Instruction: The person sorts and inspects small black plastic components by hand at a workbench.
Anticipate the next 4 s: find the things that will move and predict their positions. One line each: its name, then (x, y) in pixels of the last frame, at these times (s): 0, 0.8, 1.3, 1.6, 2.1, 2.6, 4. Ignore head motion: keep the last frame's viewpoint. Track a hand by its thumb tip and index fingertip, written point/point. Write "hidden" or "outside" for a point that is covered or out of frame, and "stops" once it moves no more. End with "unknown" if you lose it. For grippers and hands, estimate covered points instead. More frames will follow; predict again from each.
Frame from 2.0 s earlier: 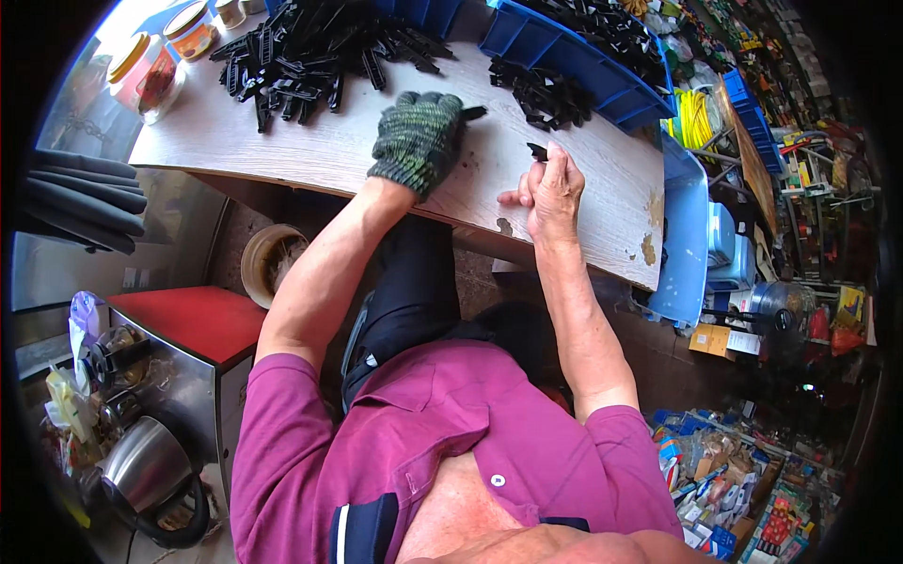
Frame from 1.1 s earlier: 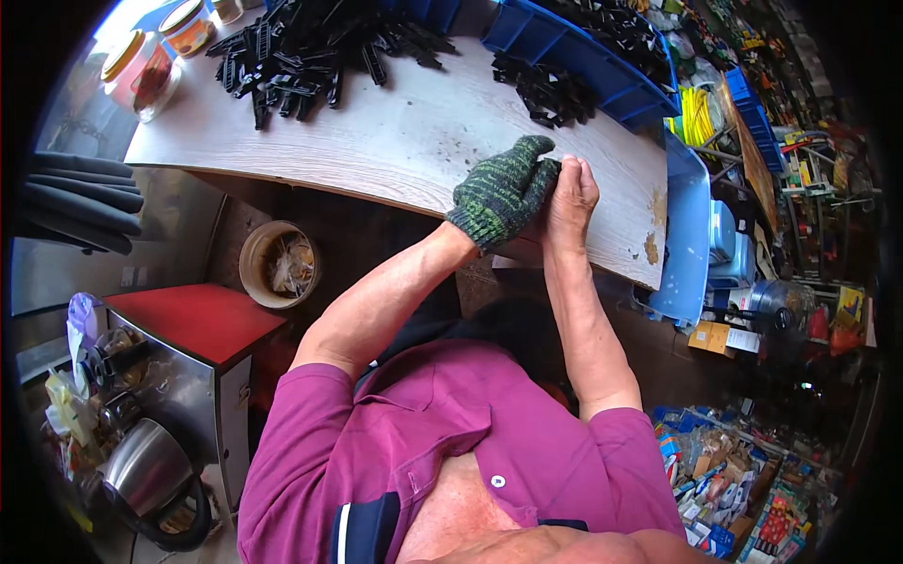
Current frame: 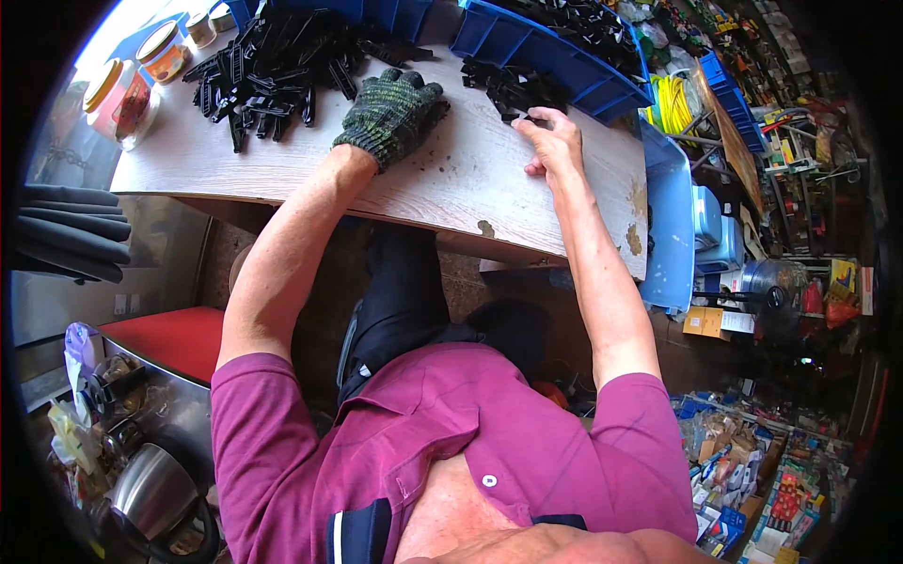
long black plastic part: (439, 110) (420, 107) (436, 111) (500, 151) (508, 159) (523, 163) hidden
small black plastic clip: (539, 123) (522, 136) (508, 148) (526, 149) (522, 153) hidden hidden
left hand: (438, 110)/(433, 92) (495, 158)/(489, 146) (421, 124)/(413, 111) (479, 159)/(478, 141) (490, 152)/(492, 144) (507, 152)/(508, 138) (514, 131)/(511, 120)
right hand: (518, 121)/(531, 112) (502, 137)/(498, 146) (520, 132)/(510, 156) (545, 138)/(528, 159) (541, 143)/(522, 158) (540, 150)/(531, 172) (521, 126)/(517, 135)

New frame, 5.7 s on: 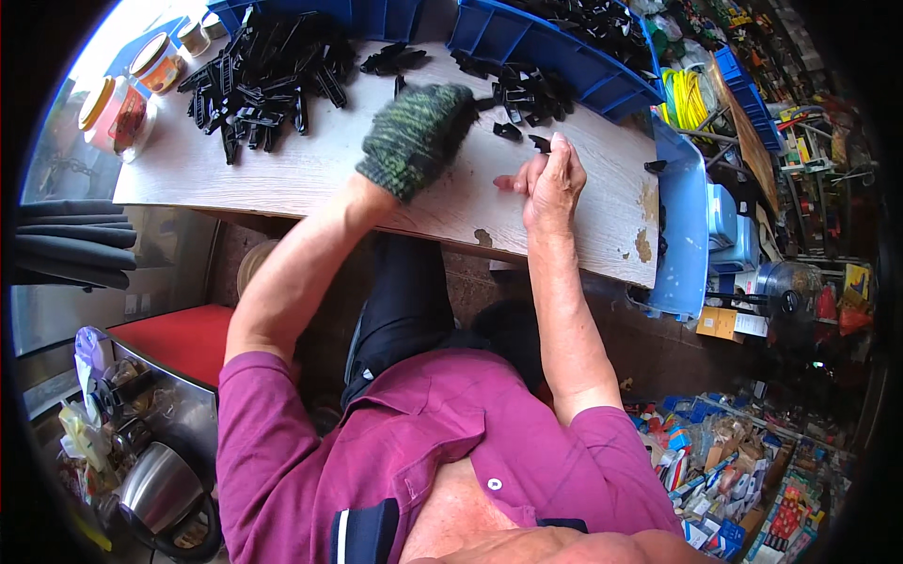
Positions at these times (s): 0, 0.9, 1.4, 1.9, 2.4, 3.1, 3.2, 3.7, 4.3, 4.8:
long black plastic part: (483, 104) (544, 163) (636, 158) hidden hidden hidden hidden hidden hidden hidden
small black plastic clip: (508, 131) (508, 131) hidden hidden hidden hidden hidden (530, 170) stops
left hand: (465, 117)/(470, 101) (524, 168)/(525, 140) (499, 138)/(508, 125) (528, 142)/(523, 131) (521, 136)/(509, 105) (510, 152)/(501, 126) (511, 152)/(506, 128) (399, 117)/(415, 96) (431, 59)/(441, 42) (424, 108)/(438, 88)
right hand: (559, 134)/(543, 153) (563, 146)/(550, 169) (657, 160)/(642, 169) (541, 153)/(539, 150) (528, 155)/(519, 152) (525, 153)/(519, 163) (525, 155)/(518, 167) (546, 153)/(533, 171) stops

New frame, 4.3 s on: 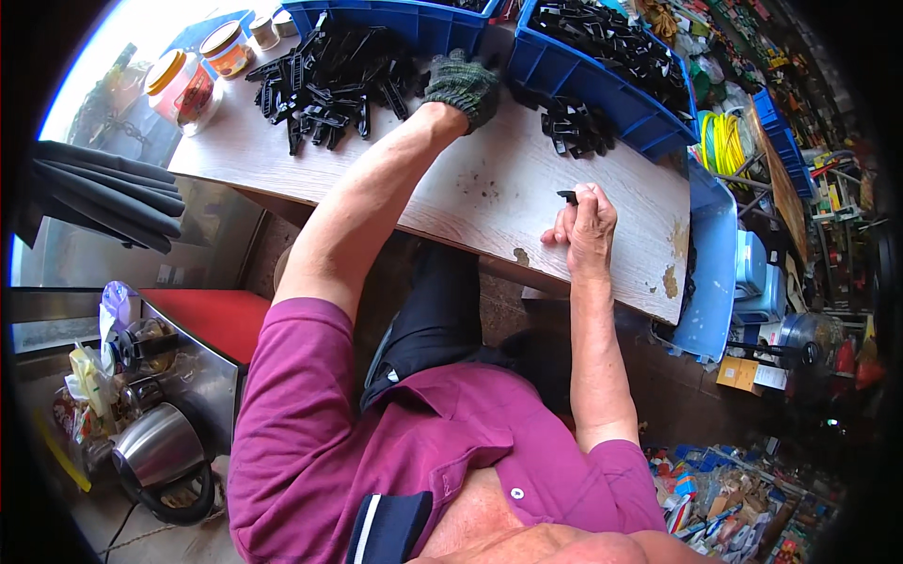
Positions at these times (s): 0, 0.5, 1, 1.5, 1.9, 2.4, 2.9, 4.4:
long black plastic part: hidden (492, 115) (501, 123) (510, 170) (508, 152) (567, 198) hidden hidden
left hand: (487, 85)/(496, 69) (477, 129)/(491, 113) (487, 138)/(492, 125) (499, 172)/(504, 159) (495, 159)/(494, 145) (550, 196)/(552, 184) (572, 196)/(572, 182) (591, 205)/(588, 182)
right hand: (582, 183)/(570, 200) (584, 182)/(572, 200) (581, 181)/(571, 197) (586, 181)/(575, 198) (589, 180)/(577, 195) (597, 184)/(578, 194) (601, 189)/(590, 207) (604, 186)/(586, 193)

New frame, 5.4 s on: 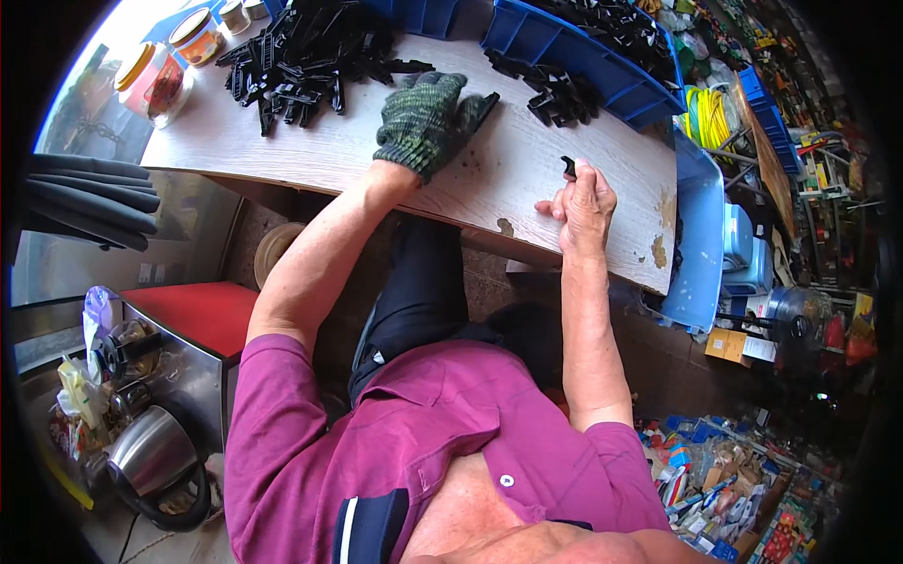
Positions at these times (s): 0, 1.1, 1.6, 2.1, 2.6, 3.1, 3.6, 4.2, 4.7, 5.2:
long black plastic part: (484, 109) (558, 177) (568, 181) (581, 173) hidden hidden hidden hidden hidden hidden
long black plastic part: (411, 66) (411, 66) (411, 66) (411, 66) (411, 66) (411, 66) (421, 58) (434, 49) (498, 104) (566, 179)
small black plastic clip: hidden hidden hidden hidden (578, 147) (580, 159) (581, 172) (573, 172) (574, 172) (581, 173)
left hand: (486, 104)/(472, 93) (549, 165)/(545, 160) (556, 143)/(553, 133) (547, 97)/(542, 86) (573, 150)/(570, 122) (578, 181)/(582, 148) (453, 80)/(430, 65) (443, 77)/(440, 59) (448, 72)/(437, 66) (544, 169)/(543, 159)
right hand: (584, 161)/(568, 177) (587, 166)/(578, 191) (594, 176)/(587, 198) (610, 171)/(596, 192) (610, 161)/(593, 164) (585, 164)/(571, 164) (598, 169)/(578, 190) (591, 168)/(575, 183) (589, 171)/(577, 184) (598, 173)/(584, 185)

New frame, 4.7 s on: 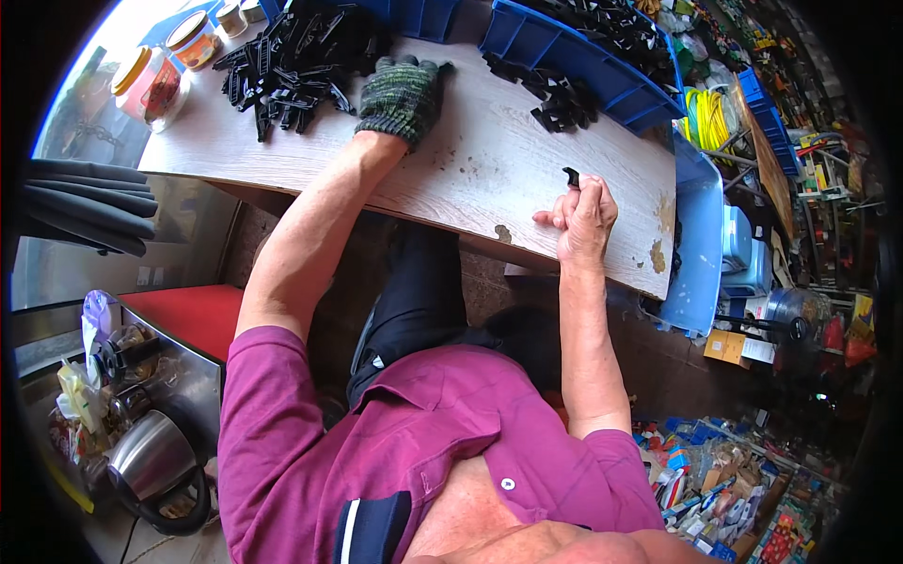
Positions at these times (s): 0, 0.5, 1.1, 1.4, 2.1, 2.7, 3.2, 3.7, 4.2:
long black plastic part: (494, 108) (563, 184) (569, 188) (578, 190) hidden hidden hidden hidden hidden
left hand: (443, 77)/(433, 70) (541, 174)/(540, 164) (557, 177)/(559, 163) (567, 169)/(568, 157) (545, 127)/(568, 117) (547, 147)/(554, 136) (555, 130)/(545, 123) (558, 134)/(551, 129) (443, 46)/(428, 39)
right hand: (586, 176)/(574, 189) (595, 178)/(582, 190) (588, 182)/(579, 198) (599, 186)/(592, 204) (630, 171)/(626, 179) (566, 140)/(562, 141) (568, 142)/(559, 142) (573, 145)/(565, 150) (576, 148)/(563, 168)

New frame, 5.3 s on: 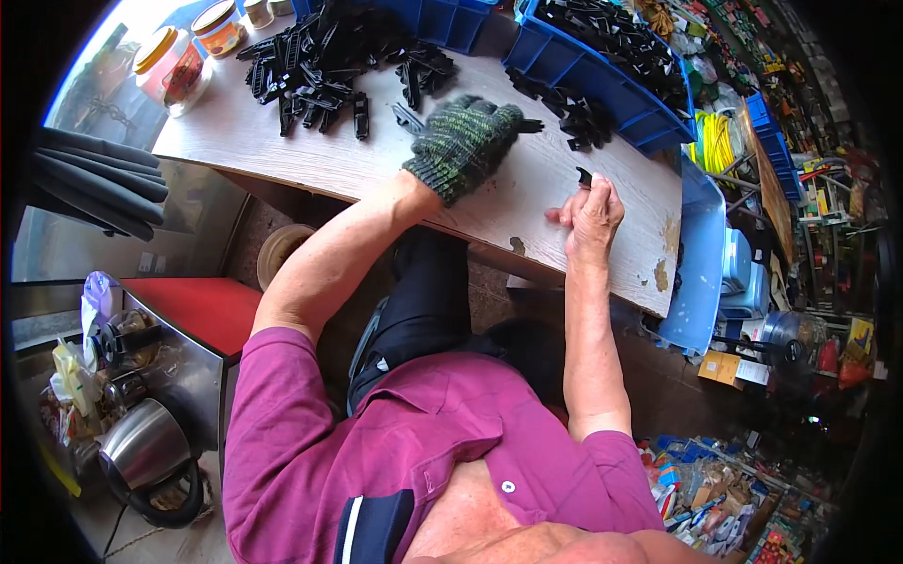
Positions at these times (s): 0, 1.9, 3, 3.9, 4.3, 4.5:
long black plastic part: (528, 125) (675, 195) hidden hidden hidden hidden
small black plastic clip: hidden hidden (564, 170) (550, 186) (568, 182) (573, 182)
long black plastic part: (408, 118) (408, 118) (408, 118) (491, 151) (524, 167) (544, 187)
left hand: (505, 133)/(507, 118) (461, 153)/(483, 134) (534, 180)/(544, 151) (508, 155)/(501, 139) (515, 174)/(512, 160) (534, 192)/(530, 176)
right hand: (600, 173)/(582, 190) (668, 195)/(662, 200) (574, 166)/(571, 172) (561, 177)/(551, 189) (585, 177)/(570, 195) (592, 177)/(571, 187)

